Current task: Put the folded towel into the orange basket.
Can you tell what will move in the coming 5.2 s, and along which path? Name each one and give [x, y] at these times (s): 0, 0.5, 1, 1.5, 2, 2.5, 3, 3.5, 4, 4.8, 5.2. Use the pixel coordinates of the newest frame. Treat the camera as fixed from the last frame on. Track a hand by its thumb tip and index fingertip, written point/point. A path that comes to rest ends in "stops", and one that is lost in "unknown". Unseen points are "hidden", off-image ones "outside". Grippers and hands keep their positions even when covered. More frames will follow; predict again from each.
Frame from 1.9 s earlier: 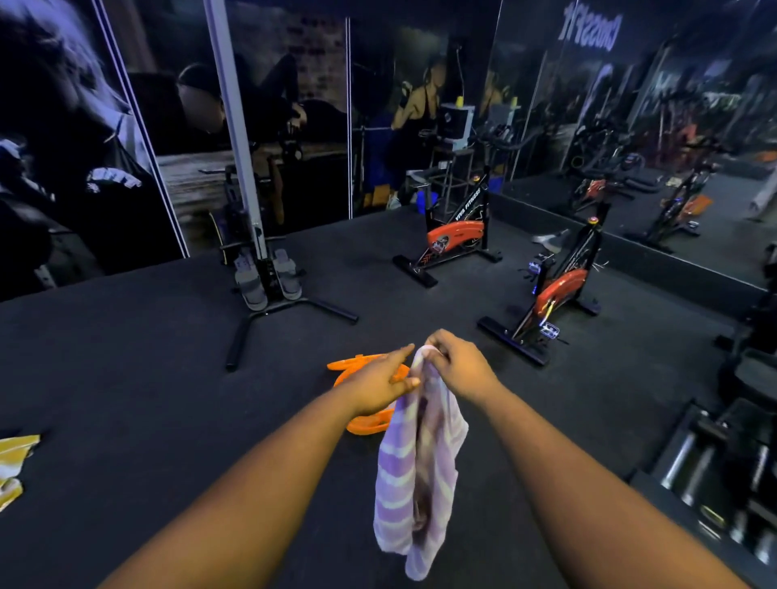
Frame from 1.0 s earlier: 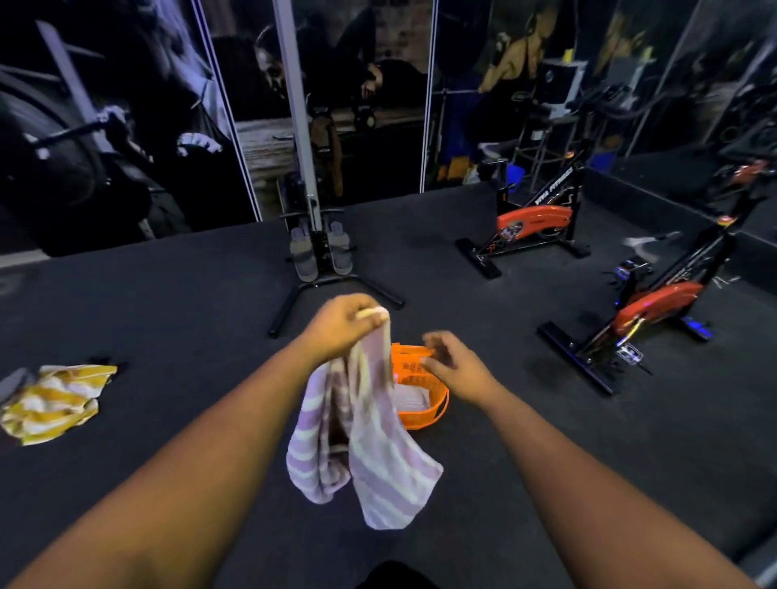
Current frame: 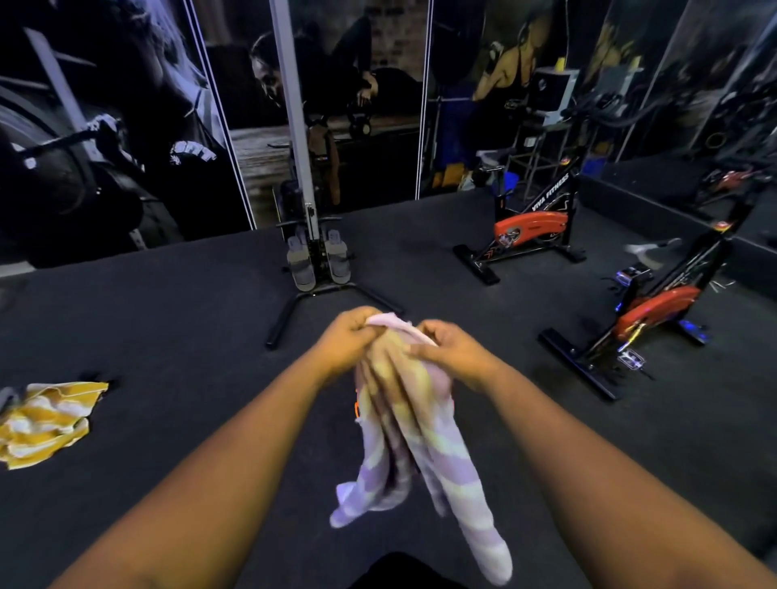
purple towel with wide pale stripes: [410, 431] [411, 423] [398, 391] [417, 408] [387, 391] [401, 414] [403, 438] [382, 415] [386, 398] [407, 422] [396, 433]
left hand: [379, 324]/[387, 322] [374, 360]/[353, 313] [386, 282]/[393, 282] [427, 352]/[415, 345] [403, 323]/[398, 341] [397, 308]/[400, 322] [390, 353]/[393, 346] [391, 337]/[376, 327] [296, 314]/[292, 327] [380, 360]/[375, 380] [303, 337]/[303, 337]
right hand: [405, 364]/[414, 364] [449, 332]/[439, 340] [420, 402]/[421, 383] [431, 266]/[420, 268] [415, 345]/[409, 343] [392, 395]/[393, 374] [433, 349]/[434, 360] [416, 346]/[429, 381] [502, 330]/[499, 348] [418, 341]/[417, 343] [489, 367]/[495, 364]

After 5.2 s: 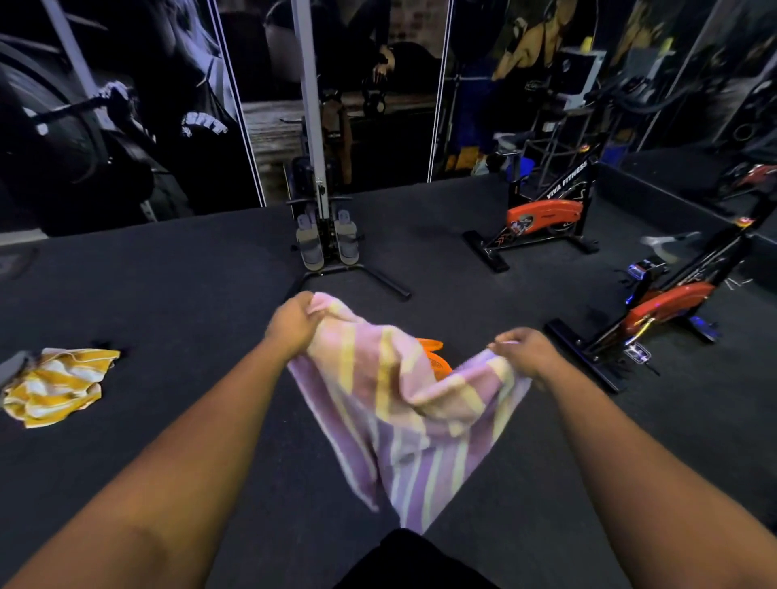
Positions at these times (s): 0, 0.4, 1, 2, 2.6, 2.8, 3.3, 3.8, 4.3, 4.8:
purple towel with wide pale stripes: [403, 410] [414, 418] [412, 434] [397, 403] [407, 399] [399, 414] [412, 424] [408, 404] [397, 457] [388, 465]
left hand: [314, 312]/[314, 313] [286, 325]/[269, 319] [316, 328]/[331, 314] [378, 337]/[381, 321] [263, 328]/[256, 335] [283, 328]/[277, 317] [280, 342]/[283, 340] [272, 344]/[276, 353] [270, 368]/[276, 374] [353, 384]/[350, 392]
right hand: [498, 351]/[504, 349] [555, 371]/[552, 370] [497, 388]/[504, 406] [465, 355]/[461, 356] [563, 357]/[561, 349] [550, 373]/[549, 357] [541, 357]/[545, 371] [546, 363]/[553, 383] [513, 399]/[511, 397] [455, 390]/[463, 400]

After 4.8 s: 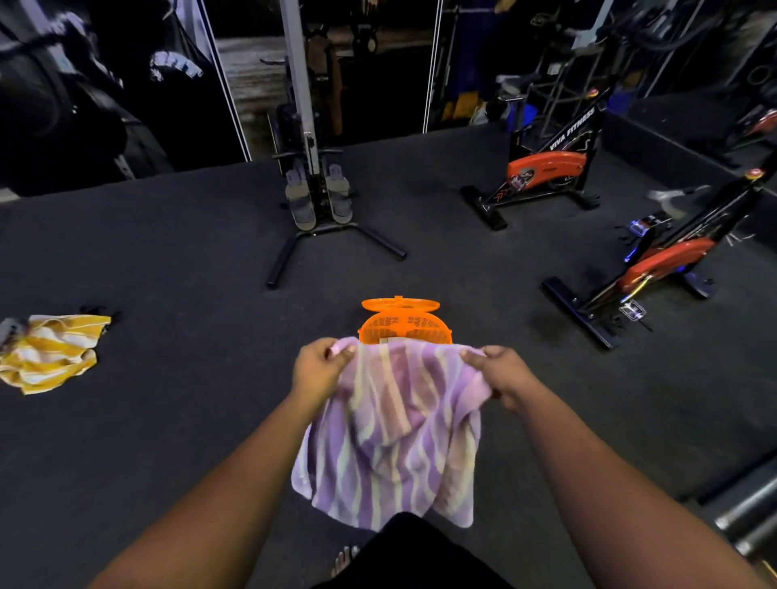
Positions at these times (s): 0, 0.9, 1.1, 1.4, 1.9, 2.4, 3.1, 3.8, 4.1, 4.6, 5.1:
purple towel with wide pale stripes: [392, 431] [386, 404] [377, 391] [370, 375] [386, 336] [391, 338] [385, 366] [396, 338] [396, 352] [400, 310] [405, 353]
left hand: [355, 352]/[351, 360] [372, 350]/[392, 336] [357, 310]/[374, 301] [291, 292]/[306, 283] [289, 288]/[297, 285] [302, 282]/[296, 293] [385, 297]/[392, 286] [375, 268]/[378, 253] [355, 255]/[351, 240] [386, 256]/[387, 250] [397, 312]/[392, 314]
right hand: [460, 356]/[468, 366] [424, 339]/[409, 337] [423, 362]/[429, 345] [478, 321]/[483, 313] [488, 284]/[499, 292] [471, 280]/[473, 282] [401, 293]/[395, 286] [425, 274]/[449, 246] [426, 265]/[430, 257] [422, 272]/[425, 257] [426, 275]/[427, 282]

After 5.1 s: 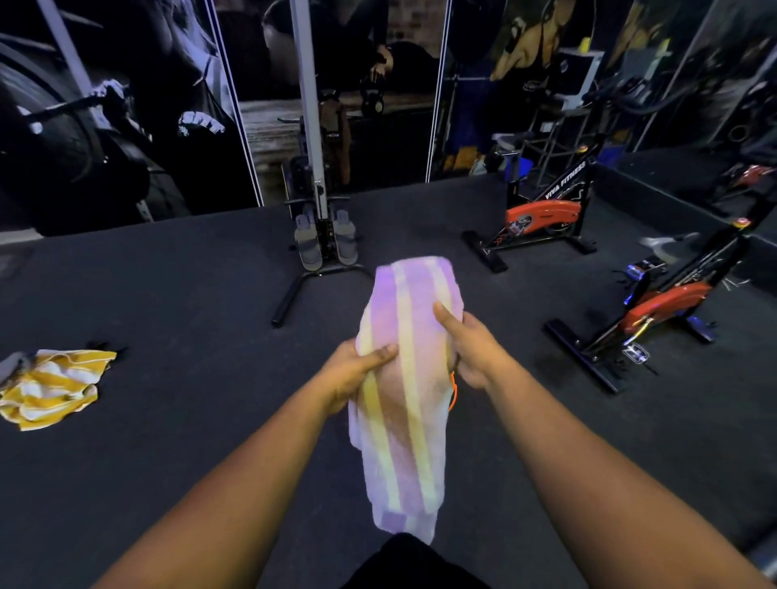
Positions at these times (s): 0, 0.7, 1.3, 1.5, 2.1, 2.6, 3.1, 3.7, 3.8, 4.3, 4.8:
purple towel with wide pale stripes: [406, 389] [407, 362] [401, 360] [403, 346] [406, 318] [425, 301] [407, 357] [401, 372] [401, 375] [406, 369] [406, 369]
left hand: [398, 348]/[394, 350] [390, 346]/[373, 315] [395, 318]/[385, 323] [392, 310]/[388, 317] [376, 309]/[380, 321] [405, 322]/[404, 332] [386, 370]/[380, 372] [391, 412]/[390, 386] [394, 414]/[391, 389] [395, 415]/[391, 386] [395, 393]/[388, 377]
right hand: [426, 313]/[427, 320] [425, 349]/[432, 318] [435, 362]/[458, 369] [452, 365]/[429, 408] [451, 329]/[443, 346] [442, 339]/[444, 348] [422, 384]/[435, 384] [401, 400]/[414, 383] [405, 405]/[421, 387] [404, 407]/[402, 386] [406, 392]/[412, 380]

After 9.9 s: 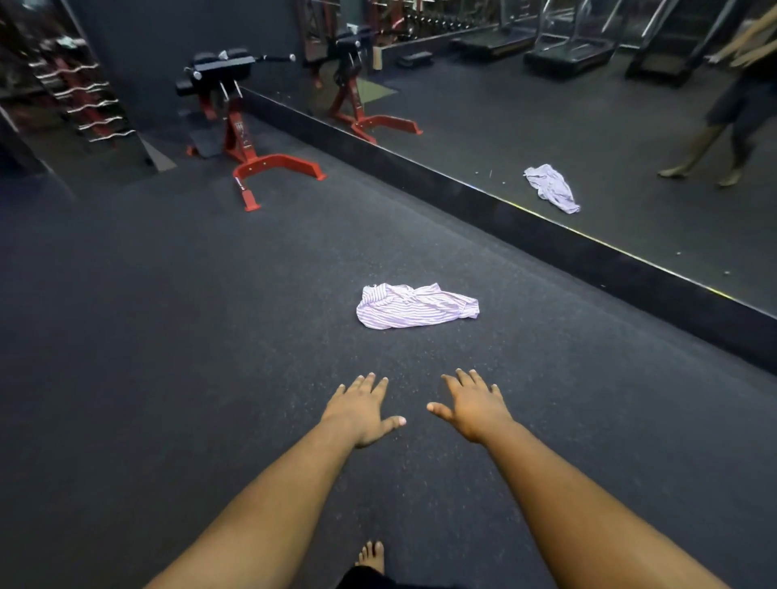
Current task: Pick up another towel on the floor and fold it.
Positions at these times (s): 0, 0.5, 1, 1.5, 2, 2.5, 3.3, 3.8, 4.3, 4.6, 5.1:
lilac towel with thin white stripes: [414, 306] [414, 306] [414, 306] [414, 306] [414, 306] [411, 304] [432, 214] [480, 218] [477, 301] [448, 407] outside
left hand: [404, 408]/[381, 367] [423, 292]/[407, 274] [425, 241]/[412, 234] [414, 257]/[406, 255] [415, 301]/[407, 298] [416, 304]/[408, 300] [449, 214]/[448, 212] [496, 210]/[518, 205] [511, 313]/[574, 318] [482, 443]/[578, 485] outside
right hand: [429, 396]/[447, 368] [443, 286]/[456, 278] [441, 240]/[452, 239] [429, 252]/[439, 255] [434, 295]/[440, 294] [440, 301]/[442, 301] [471, 218]/[476, 221] [525, 223]/[527, 230] [544, 355]/[551, 371] [478, 564]/[491, 586] unknown

